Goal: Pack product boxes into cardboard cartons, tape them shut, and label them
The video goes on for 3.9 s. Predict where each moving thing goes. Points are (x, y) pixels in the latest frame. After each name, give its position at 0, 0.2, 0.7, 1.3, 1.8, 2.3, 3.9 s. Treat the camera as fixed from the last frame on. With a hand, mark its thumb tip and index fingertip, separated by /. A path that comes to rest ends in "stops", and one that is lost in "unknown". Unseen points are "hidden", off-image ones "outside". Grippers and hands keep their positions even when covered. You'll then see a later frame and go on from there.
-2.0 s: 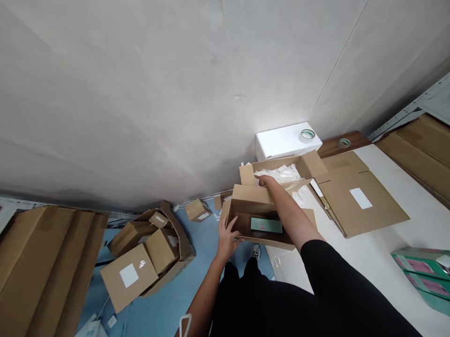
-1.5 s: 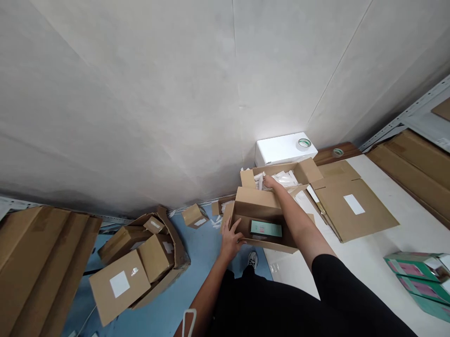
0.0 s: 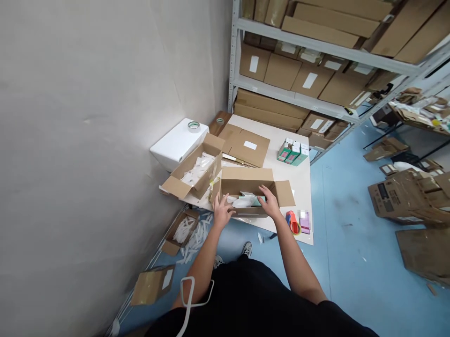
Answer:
brown cardboard shipping carton: (247, 194) (256, 189) (262, 188) (264, 187) (261, 187) (257, 187) (258, 184)
left hand: (234, 212)/(234, 210) (241, 203)/(241, 200) (243, 198)/(233, 182) (242, 200)/(241, 181) (238, 203)/(241, 187) (238, 205)/(240, 187) (247, 158)/(242, 153)
right hand: (259, 197)/(257, 187) (267, 194)/(267, 184) (281, 194)/(282, 184) (290, 198)/(294, 190) (288, 201)/(296, 195) (270, 209)/(275, 198) (279, 197)/(285, 198)

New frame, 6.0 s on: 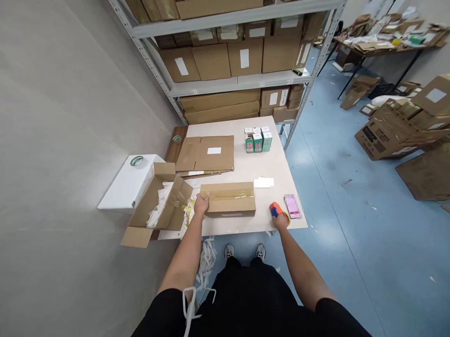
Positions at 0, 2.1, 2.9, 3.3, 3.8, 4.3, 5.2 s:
orange and blue tape dispenser: (278, 212) (231, 198) (229, 195) (228, 195) (233, 193) (224, 193) (224, 194)
left hand: (208, 193)/(203, 196) (228, 189)/(227, 190) (221, 184)/(222, 186) (213, 185)/(217, 187) (200, 184)/(203, 186) (199, 194)/(202, 197) (209, 196)/(208, 197)
right hand: (273, 215)/(277, 213) (228, 204)/(229, 195) (228, 203)/(228, 195) (228, 200)/(230, 196) (231, 193)/(238, 195) (219, 194)/(232, 194) (218, 195)/(231, 192)

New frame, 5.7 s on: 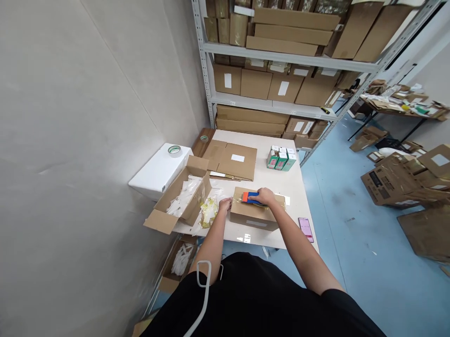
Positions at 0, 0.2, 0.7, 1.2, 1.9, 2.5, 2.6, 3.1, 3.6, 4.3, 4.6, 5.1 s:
brown cardboard shipping carton: (256, 210) (256, 210) (256, 209) (256, 208) (255, 208) (256, 207) (257, 206) (259, 206) (276, 208) (259, 204) (248, 201) (241, 201)
orange and blue tape dispenser: (252, 198) (251, 198) (251, 198) (250, 197) (251, 199) (286, 204) (297, 208) (311, 215) (317, 221) (290, 204) (266, 196) (246, 191)
right hand: (248, 198)/(258, 198) (248, 198)/(258, 198) (247, 198)/(257, 199) (249, 197)/(257, 196) (249, 198)/(257, 197) (285, 204)/(294, 204) (295, 207)/(304, 208) (309, 214)/(318, 217) (316, 221)/(326, 225) (290, 204)/(298, 210) (266, 195)/(275, 199) (245, 189)/(254, 191)

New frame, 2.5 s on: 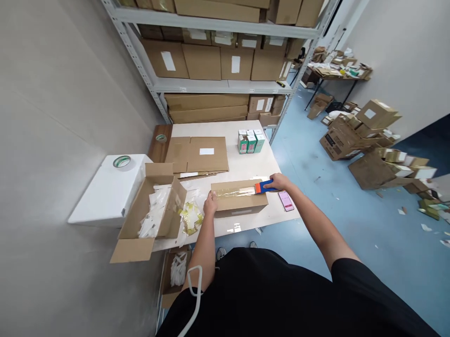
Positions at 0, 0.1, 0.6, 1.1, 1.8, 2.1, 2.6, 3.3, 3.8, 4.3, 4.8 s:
brown cardboard shipping carton: (238, 198) (239, 197) (243, 196) (260, 193) (241, 194) (229, 195) (220, 199) (245, 197) (246, 196) (252, 194) (272, 194)
orange and blue tape dispenser: (265, 186) (275, 187) (288, 189) (294, 193) (268, 186) (244, 186) (223, 187) (244, 188) (258, 186) (292, 188) (311, 192)
left hand: (214, 192)/(211, 191) (214, 192)/(211, 191) (218, 190)/(215, 190) (242, 186)/(235, 180) (212, 191)/(208, 186) (202, 194)/(200, 195) (208, 184)/(204, 181) (228, 186)/(224, 185) (227, 186)/(224, 185) (233, 184)/(230, 183) (255, 184)/(250, 183)
right hand: (264, 187)/(272, 185) (273, 187)/(281, 185) (286, 189)/(294, 189) (293, 193)/(302, 194) (268, 186)/(276, 189) (244, 185)/(253, 186) (221, 186)/(232, 184) (241, 187)/(251, 184) (255, 185)/(264, 184) (291, 188)/(301, 188) (310, 192)/(321, 193)

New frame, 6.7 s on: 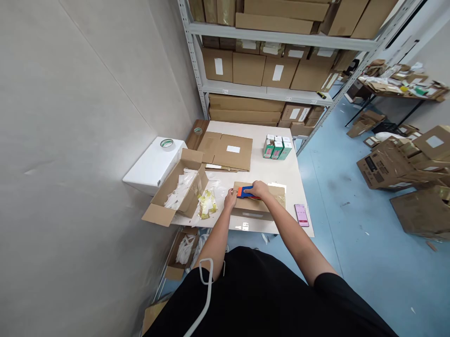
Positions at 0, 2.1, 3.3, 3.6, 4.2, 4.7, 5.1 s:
brown cardboard shipping carton: hidden (256, 195) (242, 194) (245, 195) (255, 197) (255, 194) (253, 192)
orange and blue tape dispenser: (247, 192) (293, 195) (244, 181) (244, 181) (249, 186) (301, 191) (294, 200)
right hand: (244, 192)/(253, 190) (294, 194)/(303, 199) (242, 179)/(251, 181) (240, 181)/(250, 180) (247, 186)/(256, 183) (301, 191)/(311, 193) (288, 201)/(295, 199)

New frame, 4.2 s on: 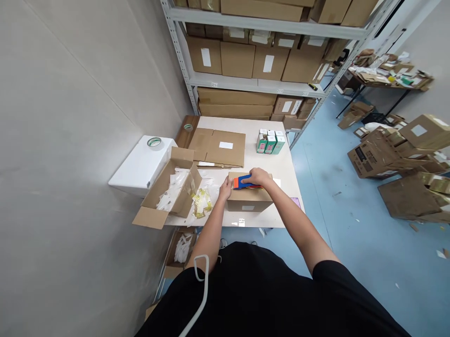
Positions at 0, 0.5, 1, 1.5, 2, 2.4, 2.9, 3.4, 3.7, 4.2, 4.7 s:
brown cardboard shipping carton: (250, 193) (250, 190) (247, 189) (245, 188) (247, 189) (245, 188) (244, 179) stops
orange and blue tape dispenser: (243, 183) (295, 185) (288, 194) (280, 207) stops
left hand: (231, 178)/(229, 175) (231, 178)/(229, 175) (230, 178)/(228, 175) (229, 177)/(228, 177) (232, 178)/(227, 174) (231, 175)/(227, 169) (229, 188)/(228, 177) (255, 190)/(248, 179) (250, 195)/(245, 181) stops
right hand: (240, 183)/(250, 179) (295, 185)/(304, 187) (282, 195)/(289, 193) (278, 210)/(279, 207) (263, 186)/(270, 181) (260, 186)/(271, 180) (261, 187)/(266, 183) (275, 180)/(279, 174) (273, 181)/(278, 181) (273, 184)/(274, 185) (281, 184)/(279, 184)

